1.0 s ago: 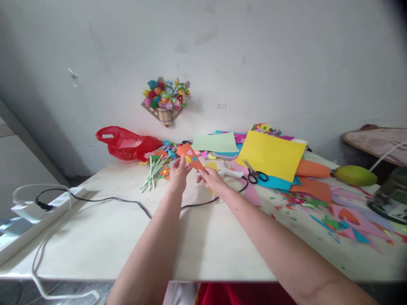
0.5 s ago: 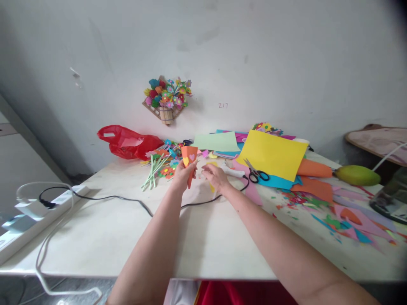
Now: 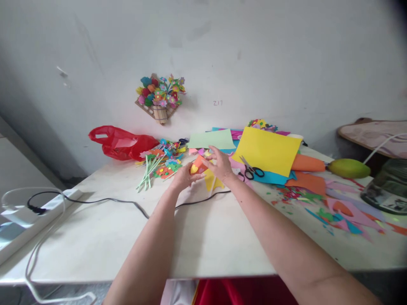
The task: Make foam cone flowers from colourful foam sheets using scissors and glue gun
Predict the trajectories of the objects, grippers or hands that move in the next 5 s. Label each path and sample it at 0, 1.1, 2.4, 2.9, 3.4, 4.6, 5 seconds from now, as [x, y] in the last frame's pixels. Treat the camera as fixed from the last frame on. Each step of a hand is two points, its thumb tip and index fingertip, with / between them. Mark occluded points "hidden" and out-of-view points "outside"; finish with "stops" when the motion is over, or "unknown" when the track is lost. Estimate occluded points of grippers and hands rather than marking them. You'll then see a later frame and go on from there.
orange foam cone with hearts: [198, 165] [201, 170] [201, 172] [199, 175] [200, 174] [188, 160] [182, 158]
left hand: [206, 175]/[197, 170] [202, 175]/[199, 164] [203, 174]/[199, 166] [199, 167]/[200, 168] [200, 170]/[200, 165] [199, 169]/[194, 168] [199, 164]/[193, 169]
right hand: [203, 160]/[206, 146] [203, 168]/[199, 155] [203, 168]/[198, 155] [203, 168]/[196, 155] [203, 170]/[195, 155] [212, 153]/[213, 147] [198, 178]/[193, 175]

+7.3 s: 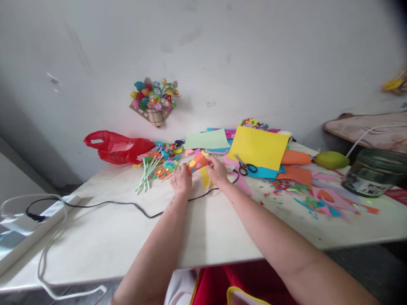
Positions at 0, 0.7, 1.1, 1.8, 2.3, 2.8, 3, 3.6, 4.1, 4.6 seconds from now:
left hand: [188, 171]/[187, 167] [194, 168]/[189, 165] [192, 169]/[186, 170] [193, 175]/[187, 174] [183, 162]/[185, 163] [184, 153]/[185, 158] [185, 156]/[189, 164] unknown
right hand: [208, 166]/[204, 161] [218, 156]/[218, 155] [226, 152]/[224, 161] [221, 157]/[218, 161] [227, 155]/[224, 161] [229, 155]/[228, 160] [230, 156]/[228, 160] [221, 156]/[220, 162] [213, 156]/[211, 157] [204, 158]/[200, 156]

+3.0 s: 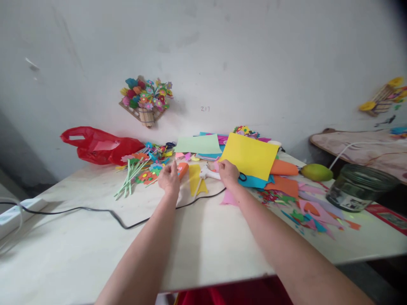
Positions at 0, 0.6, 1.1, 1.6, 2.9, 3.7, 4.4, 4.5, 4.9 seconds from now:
light green sheet: [198, 145] [198, 145] [198, 145] [198, 145] [198, 145] [187, 147] [187, 160] stops
black-handled scissors: [242, 177] [242, 177] [242, 177] [242, 177] [242, 177] [242, 177] [231, 174] [232, 173] [230, 170]
right hand: [220, 163]/[219, 167] [211, 163]/[210, 168] [203, 161]/[201, 162] [194, 163]/[190, 161] [186, 155]/[187, 157] [187, 153]/[185, 156] [228, 167]/[227, 167] [236, 177]/[236, 174] [234, 175]/[236, 172]

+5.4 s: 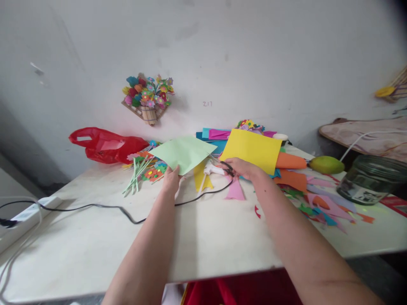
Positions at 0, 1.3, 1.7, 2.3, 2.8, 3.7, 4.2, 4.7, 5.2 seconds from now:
light green sheet: hidden [191, 149] [191, 149] [192, 148] [190, 156] [191, 161] stops
black-handled scissors: [226, 168] [202, 178] stops
right hand: [219, 165]/[221, 170] [196, 175]/[200, 182] [197, 175]/[200, 182] [196, 175]/[201, 183] [196, 179]/[202, 182] stops

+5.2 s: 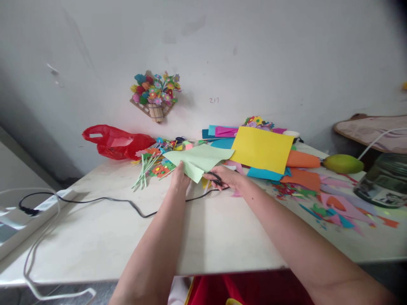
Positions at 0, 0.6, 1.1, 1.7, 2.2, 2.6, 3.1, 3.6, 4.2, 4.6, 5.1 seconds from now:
light green sheet: [198, 158] [199, 159] [200, 159] [201, 159] [205, 159] [207, 159] [206, 159] [205, 160] [210, 160] [209, 160] [214, 161]

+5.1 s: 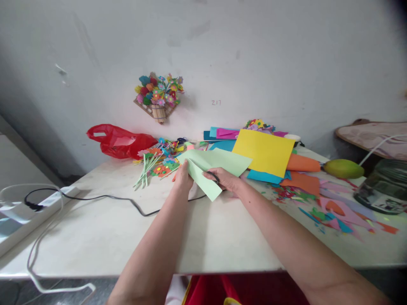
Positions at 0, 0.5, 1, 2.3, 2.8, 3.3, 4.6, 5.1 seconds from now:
light green sheet: [214, 162] [214, 161] [218, 162] [219, 161] [219, 161] [219, 160] [229, 161] [229, 161]
right hand: [202, 175]/[207, 179] [199, 177]/[203, 178] [200, 174]/[205, 179] [200, 174]/[199, 168] [202, 173]/[208, 179] [205, 170]/[209, 178] [202, 169]/[204, 176] [202, 171]/[208, 175]

